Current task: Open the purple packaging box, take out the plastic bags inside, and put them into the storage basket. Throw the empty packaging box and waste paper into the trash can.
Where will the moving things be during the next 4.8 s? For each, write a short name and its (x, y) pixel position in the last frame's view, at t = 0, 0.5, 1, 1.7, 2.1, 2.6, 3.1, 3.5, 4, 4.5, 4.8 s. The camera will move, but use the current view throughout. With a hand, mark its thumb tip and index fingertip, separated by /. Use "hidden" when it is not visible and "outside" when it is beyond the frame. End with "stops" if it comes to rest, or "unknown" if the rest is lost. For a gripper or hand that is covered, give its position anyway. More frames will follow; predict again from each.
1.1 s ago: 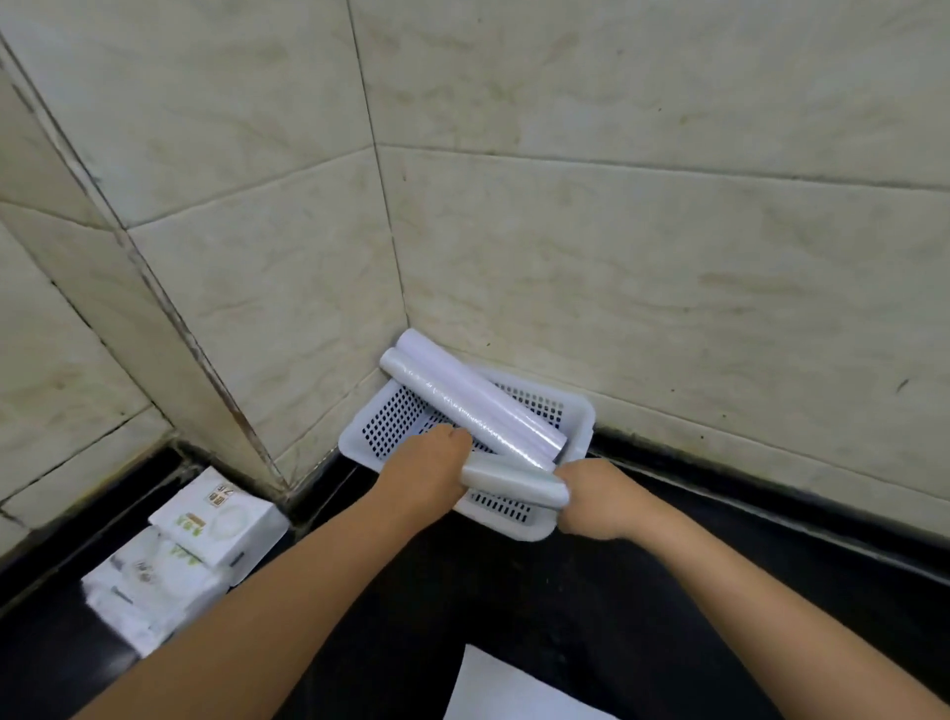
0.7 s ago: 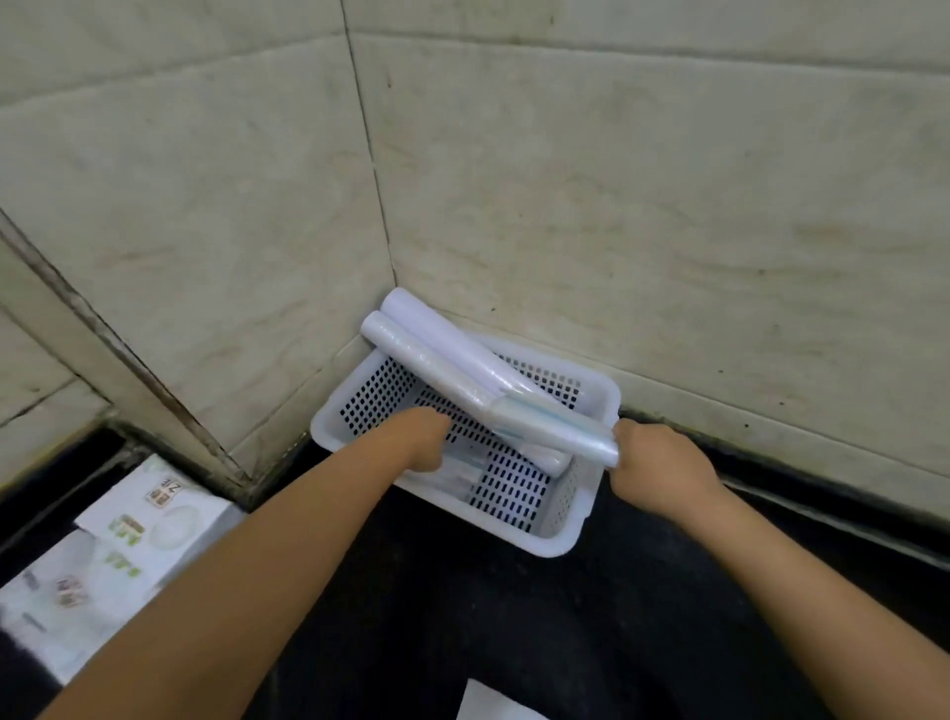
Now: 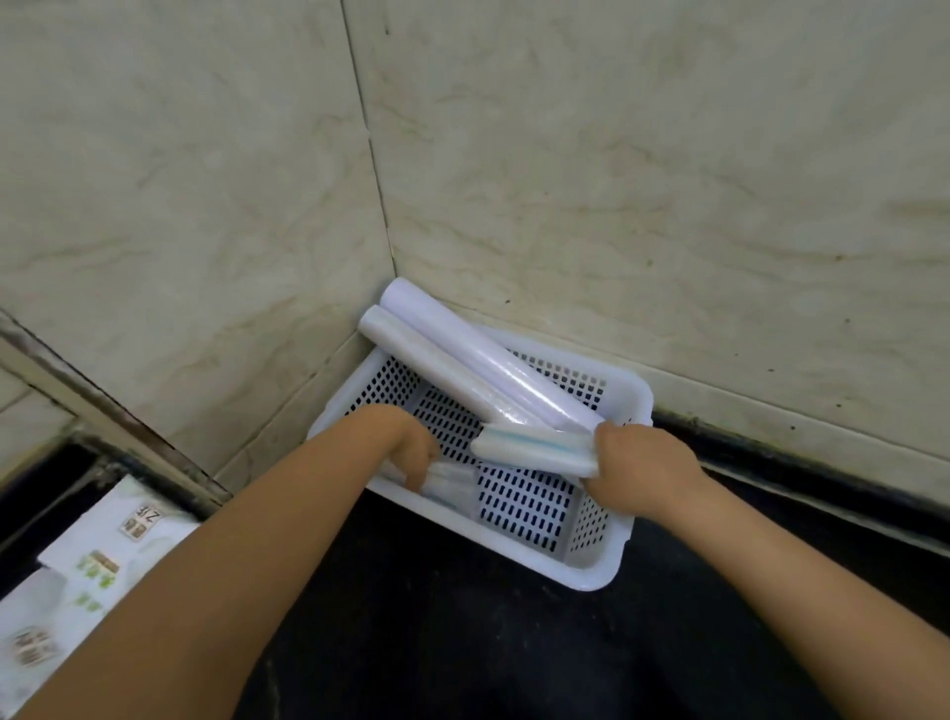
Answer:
folded clear plastic bags with blue stripe: (540, 450) (541, 450) (438, 462) (439, 483) (439, 483) (439, 483) (439, 483) (439, 483) (439, 483) hidden hidden
folded clear plastic bags with blue stripe: (435, 480) (417, 411) (409, 439) (447, 466) (429, 438) (429, 438) (429, 438) (429, 438) (429, 438) hidden hidden
left hand: (409, 489)/(425, 464) (396, 408)/(406, 424) (391, 432)/(404, 431) (428, 455)/(439, 447) (462, 539)/(481, 504) outside outside outside outside outside unknown
right hand: (582, 470)/(593, 458) (592, 474)/(604, 477) (460, 483)/(475, 443) (523, 513)/(534, 530) (583, 604)/(587, 585) outside outside unknown

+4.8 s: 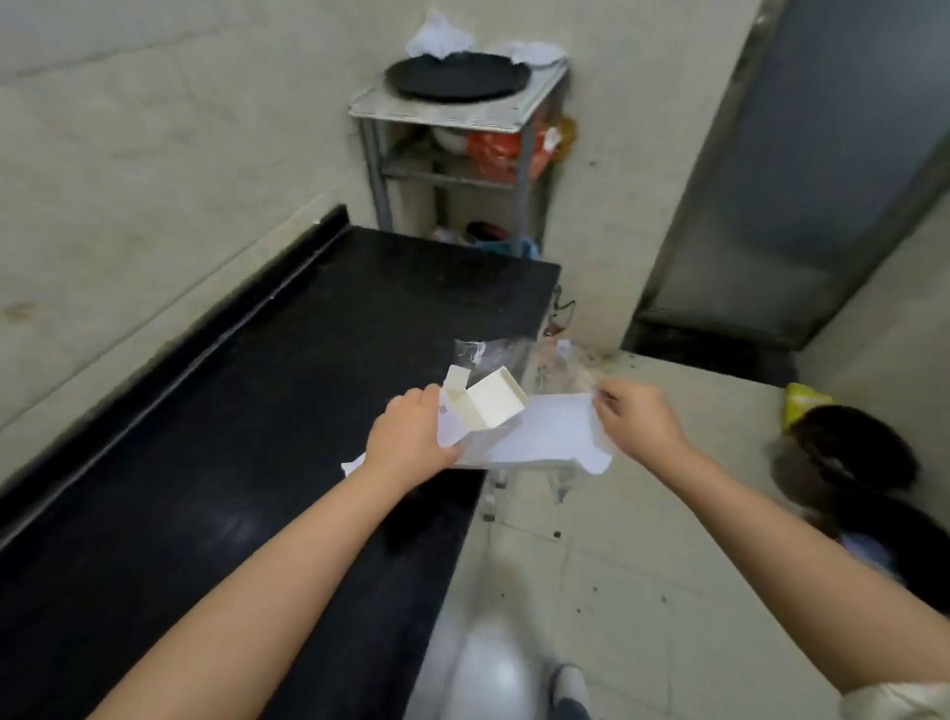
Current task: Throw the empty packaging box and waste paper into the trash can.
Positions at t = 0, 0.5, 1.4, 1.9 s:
pale purple packaging box: (438, 423) (903, 438) outside (946, 540)
white paper sheet: (537, 434) outside outside outside
crumpled clear plastic wrapper: (542, 379) outside outside outside
left hand: (471, 434)/(439, 407) (935, 470)/(882, 423) outside (944, 547)/(929, 526)
right hand: (601, 397)/(598, 411) outside outside outside

